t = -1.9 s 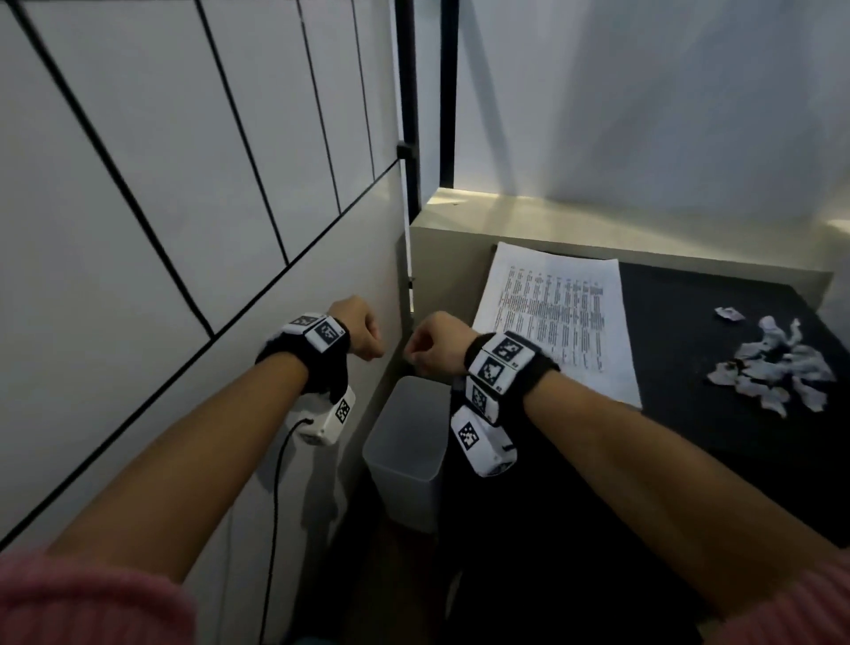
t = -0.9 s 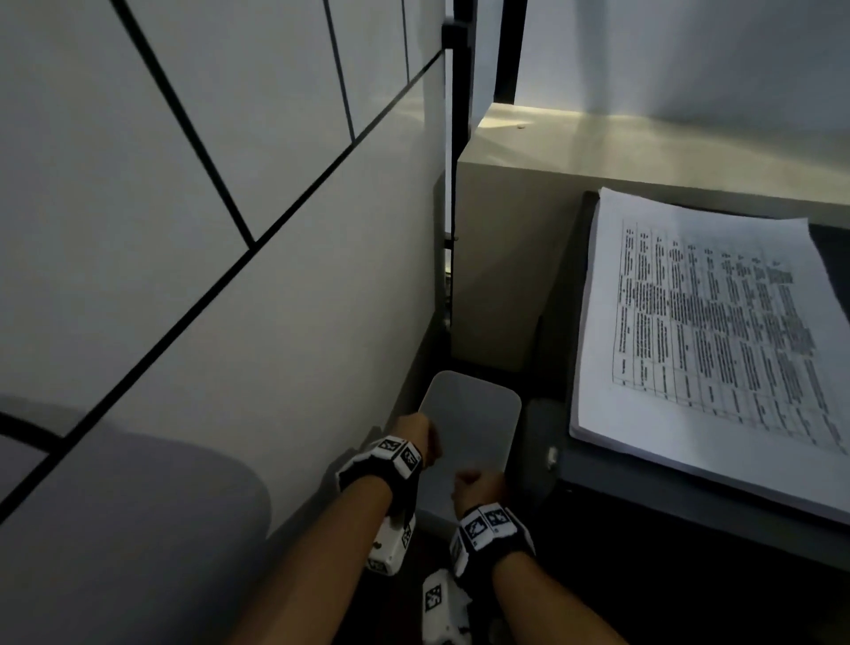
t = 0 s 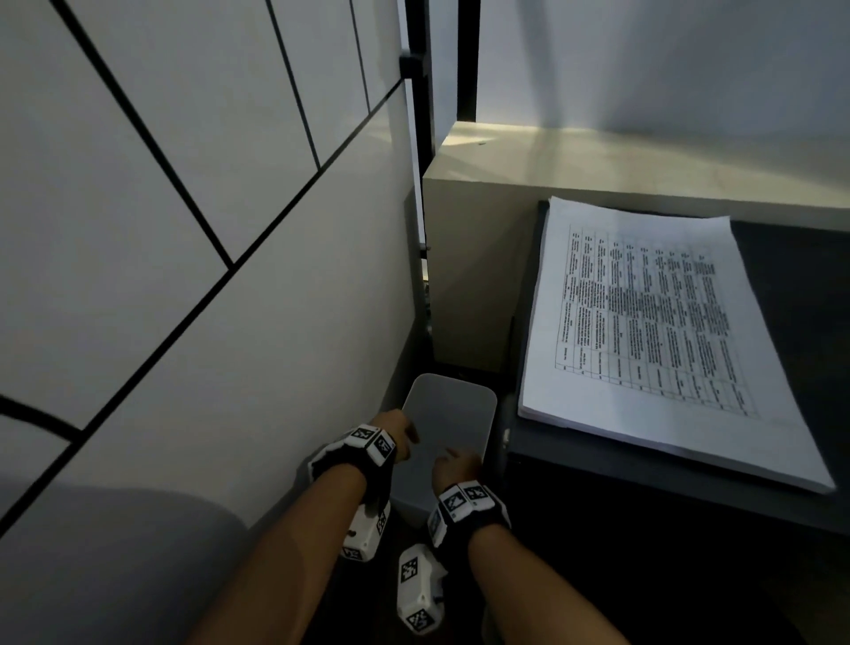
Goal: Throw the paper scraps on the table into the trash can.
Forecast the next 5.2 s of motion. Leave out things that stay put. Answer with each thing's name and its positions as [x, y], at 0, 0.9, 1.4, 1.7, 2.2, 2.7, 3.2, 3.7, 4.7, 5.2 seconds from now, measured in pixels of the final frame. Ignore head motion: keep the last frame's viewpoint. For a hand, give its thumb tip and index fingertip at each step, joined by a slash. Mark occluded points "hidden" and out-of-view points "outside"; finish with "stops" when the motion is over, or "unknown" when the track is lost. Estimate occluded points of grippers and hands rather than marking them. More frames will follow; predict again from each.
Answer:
left hand: [405, 448]/[415, 436] [536, 345]/[543, 328] outside outside outside outside outside outside outside outside
right hand: [444, 456]/[449, 447] [565, 416]/[544, 394] outside outside outside outside outside outside [826, 279]/[796, 268] outside

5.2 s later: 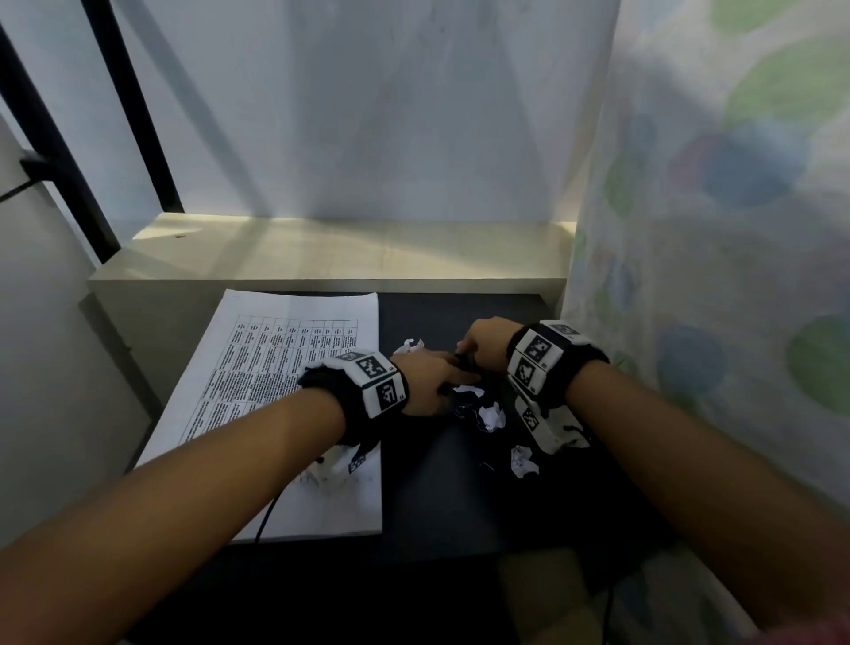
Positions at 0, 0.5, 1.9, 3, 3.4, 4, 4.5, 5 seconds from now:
bunch of crumpled paper scraps: [489, 412] [489, 412] [486, 369] [469, 358] stops
left hand: [447, 395]/[479, 376] [450, 407]/[453, 393] [457, 414]/[472, 405] [444, 392]/[435, 374] [462, 407]/[459, 394] [463, 415]/[469, 410] [468, 408]/[466, 402] [469, 389]/[474, 381]
right hand: [475, 353]/[458, 358] [514, 391]/[485, 397] [480, 348]/[477, 347] [525, 368]/[524, 367] [521, 385]/[517, 383] [525, 392]/[498, 391] [511, 379]/[498, 373] [502, 388]/[496, 375]

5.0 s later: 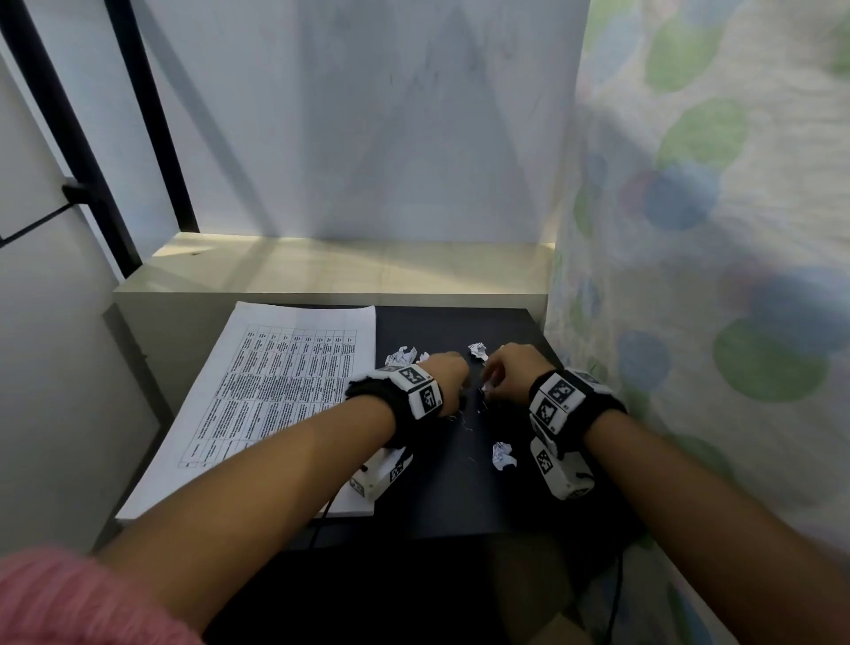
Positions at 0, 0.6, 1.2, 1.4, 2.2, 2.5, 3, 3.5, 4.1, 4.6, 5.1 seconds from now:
left hand: [456, 392]/[462, 386] [474, 408]/[482, 395] [450, 417]/[451, 408] [436, 406]/[437, 395] [441, 399]/[447, 394] [450, 408]/[463, 394] [440, 411]/[454, 407] [437, 417]/[455, 389] [450, 429]/[454, 414] [478, 455]/[468, 430] [454, 446]/[452, 416]
right hand: [487, 392]/[482, 380] [501, 391]/[497, 384] [493, 407]/[470, 408] [510, 400]/[491, 399] [488, 414]/[466, 410] [495, 411]/[486, 409] [489, 414]/[477, 412] [476, 415]/[472, 411] [484, 420]/[477, 418] [507, 431]/[497, 407] [466, 440]/[463, 424]

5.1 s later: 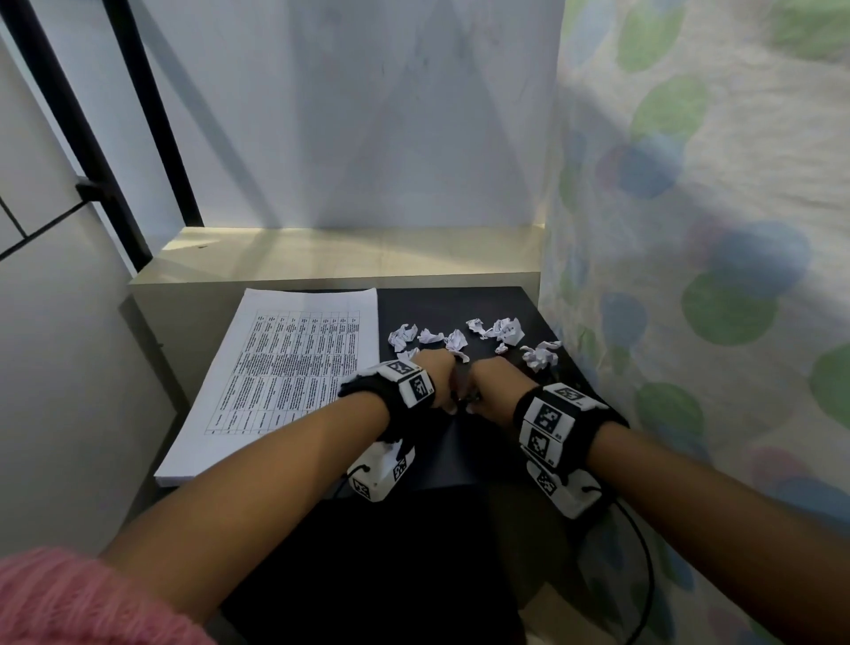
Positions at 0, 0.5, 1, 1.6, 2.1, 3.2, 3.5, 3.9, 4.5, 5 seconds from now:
crumpled white paper scrap: [502, 409] [502, 409] [502, 409] [502, 409] [546, 405] [423, 362] [408, 377] [394, 388] [3, 412] outside
left hand: [456, 410]/[453, 384] [453, 410]/[460, 388] [455, 408]/[458, 382] [480, 406]/[484, 392] [534, 412]/[529, 383] [431, 365]/[435, 342] [423, 385]/[417, 378] [413, 394]/[415, 389] [141, 404]/[141, 390] [16, 574]/[27, 576]
right hand: [466, 405]/[463, 391] [468, 388]/[467, 385] [475, 402]/[468, 399] [512, 371]/[509, 370] [531, 355]/[533, 353] [508, 395]/[505, 394] [486, 409]/[483, 406] [454, 389]/[449, 388] [214, 379]/[210, 381] [69, 555]/[89, 547]

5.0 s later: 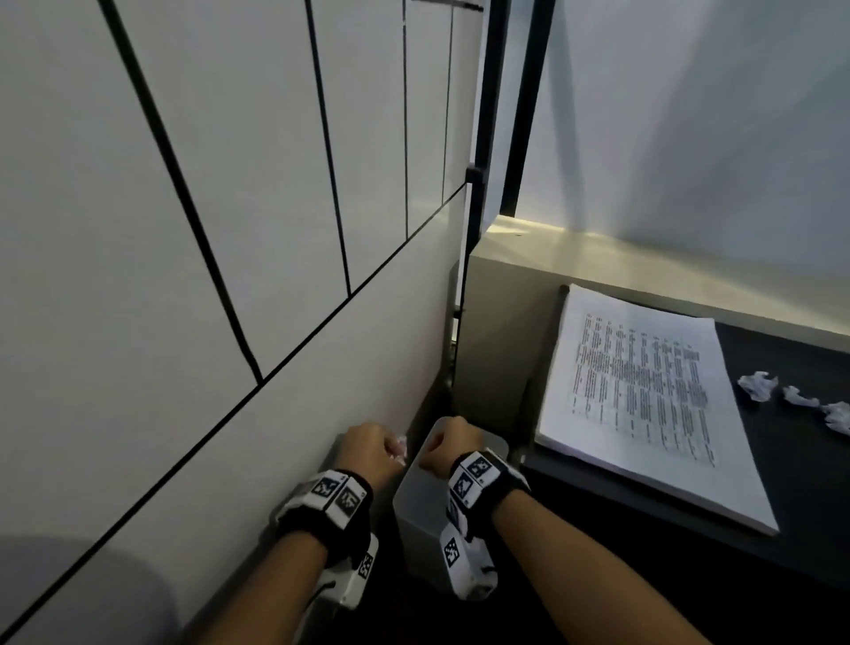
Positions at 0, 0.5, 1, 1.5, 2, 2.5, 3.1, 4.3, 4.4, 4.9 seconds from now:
crumpled white paper scrap: [401, 450] [417, 463] [430, 460] hidden hidden hidden hidden hidden hidden hidden
bunch of crumpled paper scraps: [801, 398] [801, 398] [801, 398] [801, 398] [801, 398] [801, 398] [801, 398] [849, 425] outside [830, 423]
left hand: [403, 454]/[403, 459] [418, 475]/[412, 471] [427, 474]/[422, 464] [432, 471]/[436, 464] [492, 371]/[493, 367] [817, 382]/[802, 369] [813, 436]/[806, 377] outside outside outside
right hand: [422, 456]/[426, 456] [453, 495]/[448, 498] [449, 494]/[457, 485] [442, 503]/[452, 496] [484, 431]/[481, 404] outside outside outside outside outside

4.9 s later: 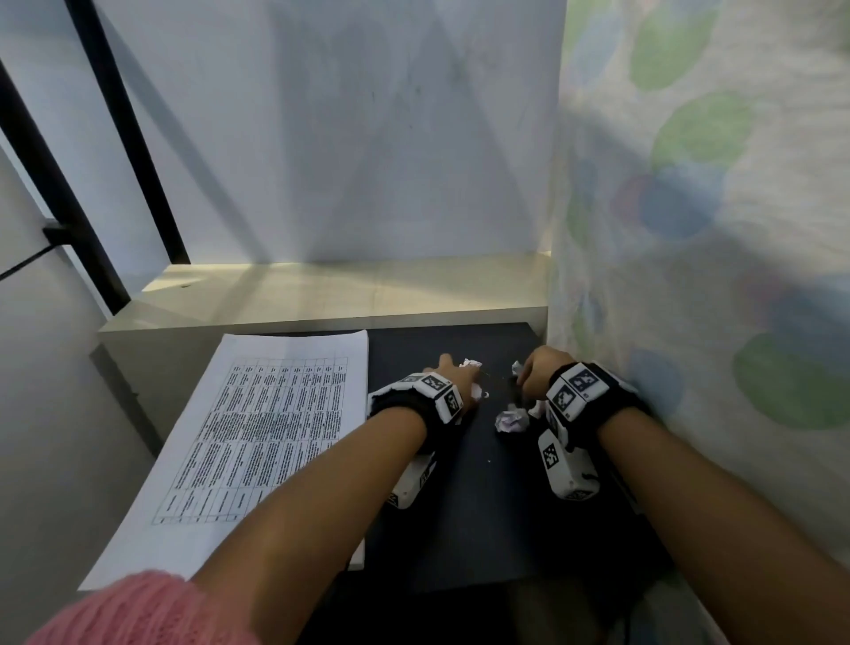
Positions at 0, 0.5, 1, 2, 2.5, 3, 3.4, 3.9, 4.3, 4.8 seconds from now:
bunch of crumpled paper scraps: [475, 388] [453, 389] [480, 380] [499, 396] [457, 389] [487, 430] [465, 426] [468, 427] [468, 408] [415, 354]
left hand: [473, 404]/[474, 370] [438, 374]/[436, 364] [474, 371]/[473, 361] [486, 394]/[473, 386] [451, 378]/[436, 377] [462, 429]/[460, 408] [455, 431]/[448, 401] [465, 446]/[455, 424] [446, 422]/[440, 410] [396, 362]/[392, 349]
right hand: [521, 395]/[522, 389] [506, 376]/[506, 372] [503, 370]/[501, 370] [503, 385]/[503, 382] [529, 396]/[499, 380] [495, 434]/[486, 416] [471, 421]/[477, 421] [474, 427]/[469, 429] [479, 377]/[484, 387] [488, 384]/[483, 384]

